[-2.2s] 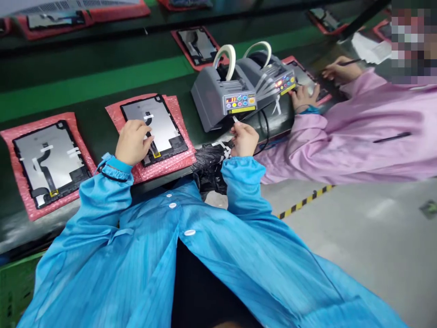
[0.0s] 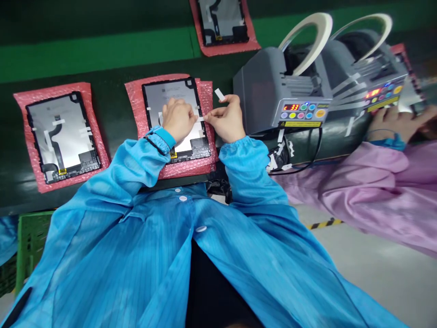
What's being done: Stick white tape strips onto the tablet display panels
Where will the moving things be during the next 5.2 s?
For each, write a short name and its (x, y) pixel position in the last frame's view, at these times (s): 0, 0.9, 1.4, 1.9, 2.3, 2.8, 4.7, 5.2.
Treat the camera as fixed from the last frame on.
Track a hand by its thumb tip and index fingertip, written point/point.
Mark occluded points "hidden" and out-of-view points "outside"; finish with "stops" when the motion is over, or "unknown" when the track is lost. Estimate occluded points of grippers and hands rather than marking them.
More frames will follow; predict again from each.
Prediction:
tablet display panel on pink bubble wrap: (176, 121) (176, 121) (176, 121) (176, 121) (176, 121) (176, 121) (61, 136) (58, 134)
tablet display panel on pink bubble wrap: (223, 18) (223, 18) (223, 18) (223, 18) (223, 18) (223, 18) hidden (166, 117)
white tape strip: (219, 94) (210, 104) (198, 111) (197, 115) (198, 117) (199, 117) hidden (79, 128)
left hand: (198, 116)/(190, 121) (194, 105)/(189, 108) (191, 108)/(189, 112) (192, 110)/(188, 115) (192, 113)/(189, 117) (191, 115)/(191, 112) (49, 123)/(26, 107) (141, 129)/(142, 118)
right hand: (202, 113)/(218, 100) (206, 104)/(215, 108) (201, 104)/(209, 111) (200, 114)/(201, 116) (198, 117)/(203, 118) (205, 126)/(195, 118) unknown

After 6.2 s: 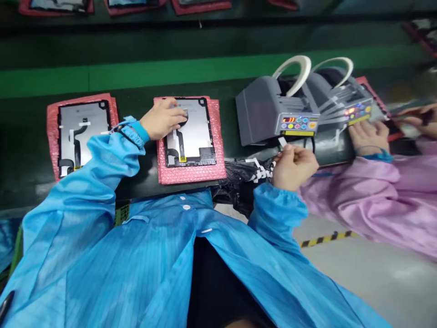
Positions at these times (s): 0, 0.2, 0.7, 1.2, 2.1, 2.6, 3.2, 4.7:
white tape strip: (283, 142) (232, 127) (185, 117) (185, 116) hidden hidden (190, 114) hidden
white tape strip: hidden hidden hidden hidden (286, 144) (317, 140) (280, 117) (221, 115)
white tape strip: hidden hidden hidden hidden hidden (287, 141) (244, 139) (208, 134)
left hand: (179, 125)/(186, 121) (184, 134)/(187, 124) (184, 138)/(188, 126) (183, 138)/(188, 120) (206, 133)/(208, 123) (218, 135)/(215, 127) (242, 136)/(234, 133) (202, 134)/(199, 132)
right hand: (283, 145)/(279, 151) (234, 127)/(235, 135) (189, 116)/(191, 120) (188, 115)/(199, 115) (290, 143)/(283, 153) (304, 140)/(301, 149) (246, 138)/(273, 130) (205, 133)/(219, 122)

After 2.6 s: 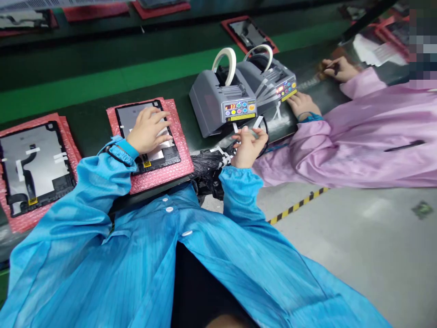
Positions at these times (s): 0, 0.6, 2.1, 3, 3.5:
white tape strip: (258, 121) (217, 108) (179, 115) (167, 129) (169, 130)
white tape strip: (236, 128) (195, 134) (171, 135) (170, 134) hidden
left hand: (174, 135)/(173, 127) (194, 132)/(189, 130) (165, 136)/(161, 135) (162, 127)/(161, 131) (164, 129)/(162, 134)
right hand: (248, 124)/(250, 131) (195, 133)/(216, 121) (168, 134)/(180, 121) (166, 127)/(173, 129) (168, 130)/(173, 131)

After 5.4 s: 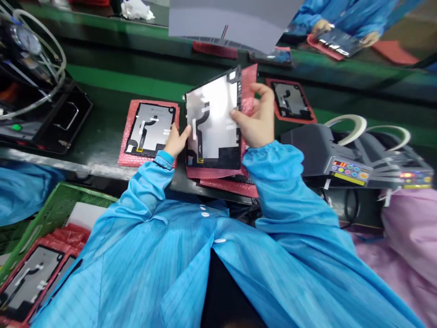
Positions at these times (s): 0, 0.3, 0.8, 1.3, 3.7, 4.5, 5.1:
tablet display panel on pink bubble wrap: (214, 120) (157, 114) (150, 124) stops
tablet display panel on pink bubble wrap: (292, 100) (292, 100) (292, 100) (292, 100) (257, 98) (243, 149) (243, 149)
white tape strip: (206, 105) (158, 95) (152, 112) (156, 110) stops
white tape strip: (234, 122) (180, 115) (166, 124) (170, 122) stops
white tape strip: (234, 127) (180, 119) (165, 127) (169, 125) stops
white tape strip: hidden hidden (336, 183) (340, 182) (235, 143) hidden hidden
white tape strip: hidden hidden hidden hidden hidden (331, 182) (260, 143)
right hand: (224, 112)/(244, 91) (179, 103)/(192, 87) (262, 160)/(260, 168) (338, 181)/(330, 190) (272, 108)/(275, 106) (339, 183)/(319, 193) (259, 145)/(260, 152)

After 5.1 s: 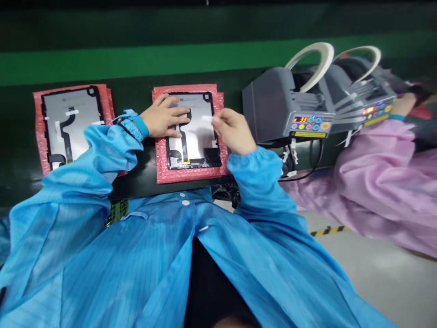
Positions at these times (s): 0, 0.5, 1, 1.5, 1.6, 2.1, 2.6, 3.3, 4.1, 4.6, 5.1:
white tape strip: (208, 118) (189, 115) (191, 113) (191, 113) (191, 113) (191, 113) (191, 113) hidden hidden hidden hidden
white tape strip: hidden hidden (290, 143) (295, 142) (305, 147) (323, 143) (282, 120) (239, 106) (228, 113) (220, 124) (211, 125)
white tape strip: hidden hidden hidden hidden hidden (293, 141) (246, 141) (216, 128) (213, 133) stops
left hand: (184, 139)/(189, 124) (187, 141)/(190, 123) (185, 137)/(188, 118) (220, 140)/(222, 121) (217, 138)/(218, 122) (222, 138)/(220, 127) (250, 141)/(234, 135) (211, 125)/(204, 130) (210, 131)/(203, 133) (216, 118)/(208, 121) (208, 122)/(202, 125)
right hand: (209, 119)/(212, 128) (191, 114)/(193, 117) (219, 114)/(227, 128) (302, 140)/(288, 150) (310, 147)/(289, 153) (306, 140)/(305, 143) (246, 142)/(268, 129) (215, 124)/(232, 112) (209, 128)/(223, 118) (222, 122)/(222, 128) (210, 121)/(216, 127)

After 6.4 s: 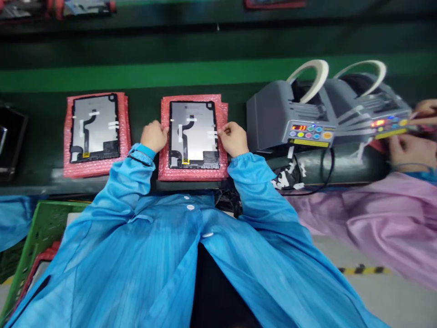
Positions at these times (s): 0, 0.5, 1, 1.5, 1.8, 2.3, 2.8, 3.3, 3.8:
tablet display panel on pink bubble wrap: (193, 135) (116, 120) (93, 128) stops
white tape strip: (192, 119) (113, 101) (90, 114) stops
white tape strip: (212, 133) (143, 113) (111, 124) stops
white tape strip: (212, 137) (143, 118) (111, 128) stops
white tape strip: hidden hidden (275, 154) (292, 148) (327, 158) (332, 152) (259, 120) (247, 114) (233, 117)
white tape strip: hidden hidden hidden hidden (292, 147) (286, 149) (226, 140) (222, 135) (215, 136)
left hand: (164, 128)/(162, 129) (91, 115)/(88, 117) (77, 121)/(63, 113) (189, 140)/(189, 138) (191, 139)/(192, 138) (210, 140)/(209, 141) (223, 140)/(215, 142) (218, 132)/(209, 137) (211, 135)/(206, 138)
right hand: (218, 132)/(220, 134) (149, 108)/(150, 112) (180, 139)/(184, 145) (300, 147)/(285, 158) (313, 159)/(307, 163) (291, 150)/(310, 155) (228, 140)/(254, 132) (220, 132)/(238, 124) (215, 131)/(228, 123)

